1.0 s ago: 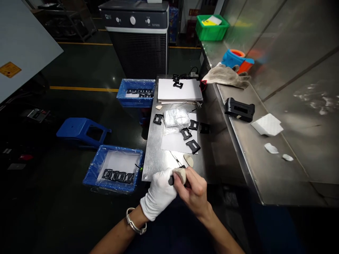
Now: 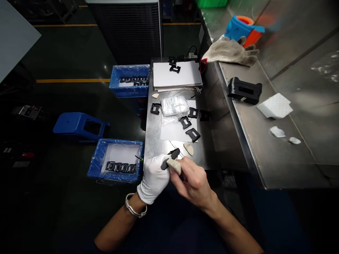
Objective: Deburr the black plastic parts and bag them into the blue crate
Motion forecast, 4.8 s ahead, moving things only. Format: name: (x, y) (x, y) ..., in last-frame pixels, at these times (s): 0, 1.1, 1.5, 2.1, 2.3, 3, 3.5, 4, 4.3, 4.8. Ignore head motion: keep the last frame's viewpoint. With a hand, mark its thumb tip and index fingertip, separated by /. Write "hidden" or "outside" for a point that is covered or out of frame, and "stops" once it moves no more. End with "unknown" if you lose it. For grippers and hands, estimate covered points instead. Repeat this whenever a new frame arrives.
black plastic part: (171, 157) (143, 170) (140, 178) (151, 176) (154, 170) (164, 154) (166, 153) (167, 152) (168, 151) (166, 146)
beige wedge-shaped pad: (174, 166) (203, 153) stops
beige leaf-shaped pad: (189, 149) (186, 150) (164, 158) (165, 159) (165, 160) (169, 161) hidden hidden hidden hidden
left hand: (172, 161)/(172, 167) (149, 170)/(147, 170) (145, 177)/(145, 178) (154, 176)/(153, 173) (156, 168)/(154, 166) (169, 152)/(167, 154) (170, 152)/(168, 154) unknown
right hand: (175, 171)/(172, 169) (183, 154)/(185, 148) (165, 162)/(166, 155) (167, 165)/(168, 157) (164, 173)/(164, 161) (169, 166)/(170, 161) (170, 165)/(169, 157) (170, 165)/(169, 157) (171, 163)/(169, 155) (168, 161)/(167, 156)

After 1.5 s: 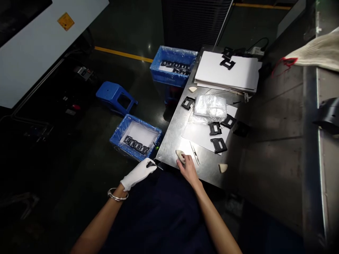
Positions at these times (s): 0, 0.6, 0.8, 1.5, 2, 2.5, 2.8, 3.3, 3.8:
black plastic part: (154, 166) (163, 168) (168, 164) (181, 152) (183, 151) (185, 150) (185, 150) (185, 144) hidden
left hand: (158, 167)/(157, 167) (166, 169)/(166, 166) (171, 163)/(169, 160) (187, 152)/(184, 153) (188, 152)/(185, 153) unknown
right hand: (179, 160)/(182, 153) (180, 163)/(184, 156) (176, 170)/(179, 158) (181, 165)/(184, 161) (182, 164)/(184, 156) (182, 164)/(184, 156) stops

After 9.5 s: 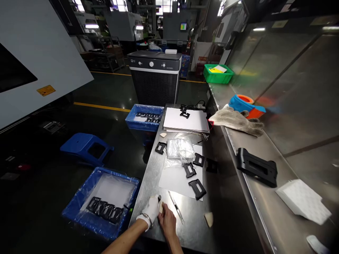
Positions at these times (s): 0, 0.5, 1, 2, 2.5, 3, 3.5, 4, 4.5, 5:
black plastic part: hidden hidden hidden (132, 234) outside outside (152, 253) (157, 244) (143, 253) outside
right hand: (162, 214)/(161, 205) (161, 213)/(161, 205) (160, 211)/(161, 205) (163, 214)/(162, 204) outside outside outside outside (153, 251)/(152, 238) (115, 217)/(118, 218)

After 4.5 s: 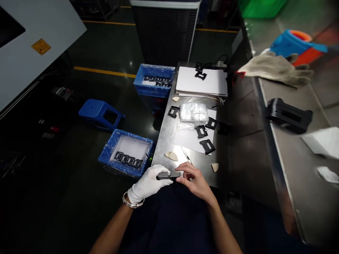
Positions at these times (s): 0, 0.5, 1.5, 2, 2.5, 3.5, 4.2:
black plastic part: (169, 176) (121, 184) (118, 212) (117, 227) (116, 244) (91, 199) (90, 181)
green air blow gun: hidden (143, 155) (127, 217) (147, 202) (144, 220) (131, 158) (146, 154)
left hand: (170, 179)/(168, 175) (121, 185)/(121, 178) unknown
right hand: (177, 175)/(175, 169) (140, 161)/(142, 162) (123, 229)/(122, 216) (147, 204)/(150, 202) (150, 221)/(152, 213) (131, 159)/(134, 157) (146, 158)/(152, 151)

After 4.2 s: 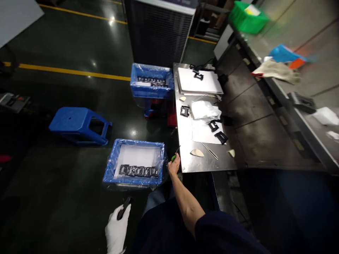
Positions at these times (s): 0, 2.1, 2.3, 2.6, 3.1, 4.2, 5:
black plastic part: (124, 207) hidden (174, 174) (182, 166) (206, 143) (203, 148) (212, 148)
small clear plastic bag: hidden (208, 108) (212, 107) (224, 111) (217, 145) (220, 164) (230, 153)
right hand: (172, 162)/(175, 153) (216, 114)/(217, 115) (223, 111)/(223, 111) (234, 108)/(232, 112) (225, 132)/(220, 139) (215, 144)/(214, 150) (236, 139)/(233, 147)

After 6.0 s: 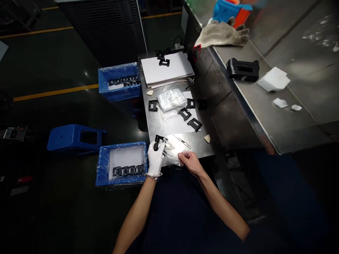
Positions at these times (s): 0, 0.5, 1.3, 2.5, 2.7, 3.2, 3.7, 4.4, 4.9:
black plastic part: (158, 143) (170, 151) (163, 151) (161, 150) (152, 157) (140, 166) (129, 178) (108, 182) (88, 184)
small clear plastic bag: (172, 153) (178, 165) (173, 158) (166, 153) (154, 155) (141, 163) (126, 174) (107, 182) (90, 182)
left hand: (163, 143)/(161, 141) (177, 152)/(174, 145) (163, 154)/(163, 150) (163, 151)/(163, 150) (151, 152)/(153, 150) (144, 164)/(143, 158) (132, 178)/(129, 171) (106, 184)/(111, 182) (85, 184)/(91, 183)
right hand: (177, 153)/(181, 161) (172, 148)/(177, 157) (175, 144)/(177, 152) (167, 151)/(167, 155) (161, 154)/(163, 159) (145, 166)/(148, 170) (126, 180)/(129, 182) (107, 192)/(105, 193) (93, 178)/(98, 182)

